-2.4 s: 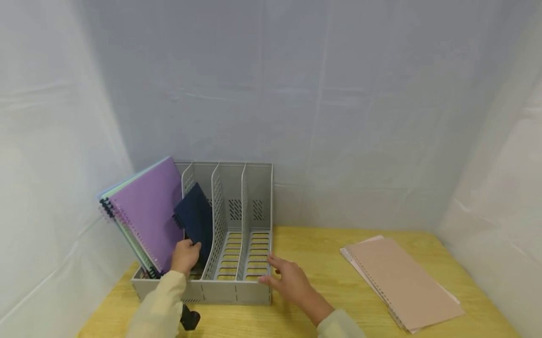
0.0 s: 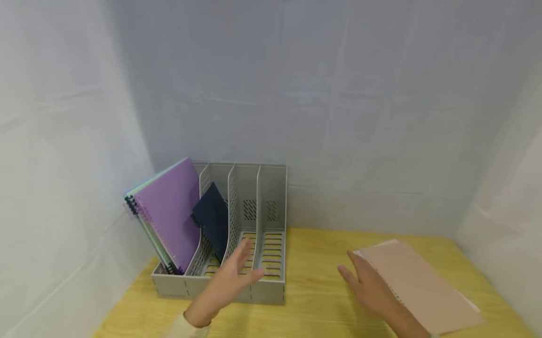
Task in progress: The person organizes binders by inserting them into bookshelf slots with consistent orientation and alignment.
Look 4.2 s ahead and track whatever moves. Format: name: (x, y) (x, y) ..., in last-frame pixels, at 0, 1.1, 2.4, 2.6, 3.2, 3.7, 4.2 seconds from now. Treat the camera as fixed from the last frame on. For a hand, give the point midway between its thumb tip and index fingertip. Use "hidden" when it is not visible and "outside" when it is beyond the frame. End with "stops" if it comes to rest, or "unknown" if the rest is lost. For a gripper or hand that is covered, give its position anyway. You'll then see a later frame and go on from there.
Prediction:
peach spiral notebook: (419, 284) (419, 284) (419, 284) (406, 281) stops
left hand: (251, 247) (329, 253) (373, 282) (377, 284) (389, 293) (387, 293) (382, 290)
right hand: (333, 254) (370, 258) (411, 275) (412, 275) (416, 274) (417, 275) (425, 269)

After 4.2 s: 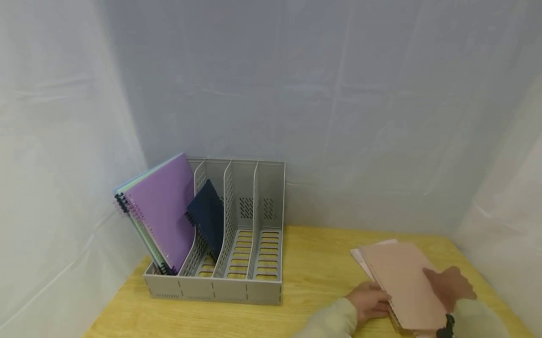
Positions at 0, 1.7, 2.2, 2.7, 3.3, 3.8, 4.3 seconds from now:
peach spiral notebook: (405, 284) (368, 276) (351, 278) (320, 277) (302, 280) (295, 280) (268, 263)
left hand: (380, 291) (332, 284) (311, 294) (276, 288) (260, 292) (251, 304) (232, 284)
right hand: (423, 269) (382, 269) (369, 280) unknown

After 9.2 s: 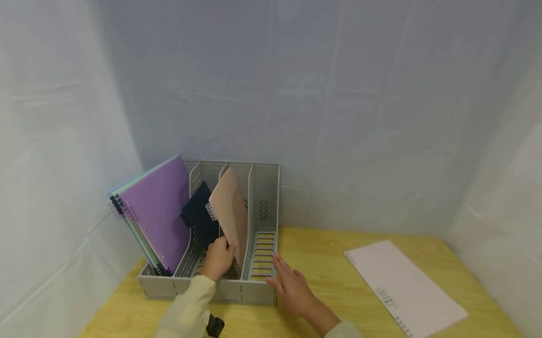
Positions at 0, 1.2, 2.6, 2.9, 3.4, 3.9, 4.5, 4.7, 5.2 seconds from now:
pale pink spiral notebook: (404, 285) (404, 285) (404, 285) (404, 285) (404, 285) (404, 285) (404, 285) (404, 285) (389, 283)
left hand: (228, 242) (228, 244) (262, 264) (295, 277) (325, 288) (347, 297) (369, 305) stops

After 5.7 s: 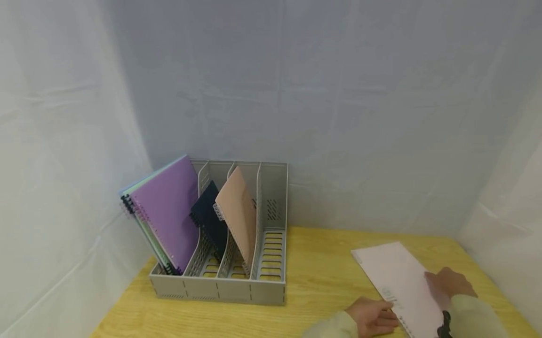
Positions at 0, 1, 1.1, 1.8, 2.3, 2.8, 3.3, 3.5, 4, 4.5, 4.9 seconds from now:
pale pink spiral notebook: (404, 286) (392, 284) (393, 286) (386, 282) (379, 283) (363, 283) (344, 282) (337, 280) (325, 282) (307, 278) (301, 278)
left hand: (382, 304) (363, 295) (362, 294) (350, 288) (346, 291) (335, 305) (310, 295) (303, 293) (290, 297) (272, 291) (266, 286)

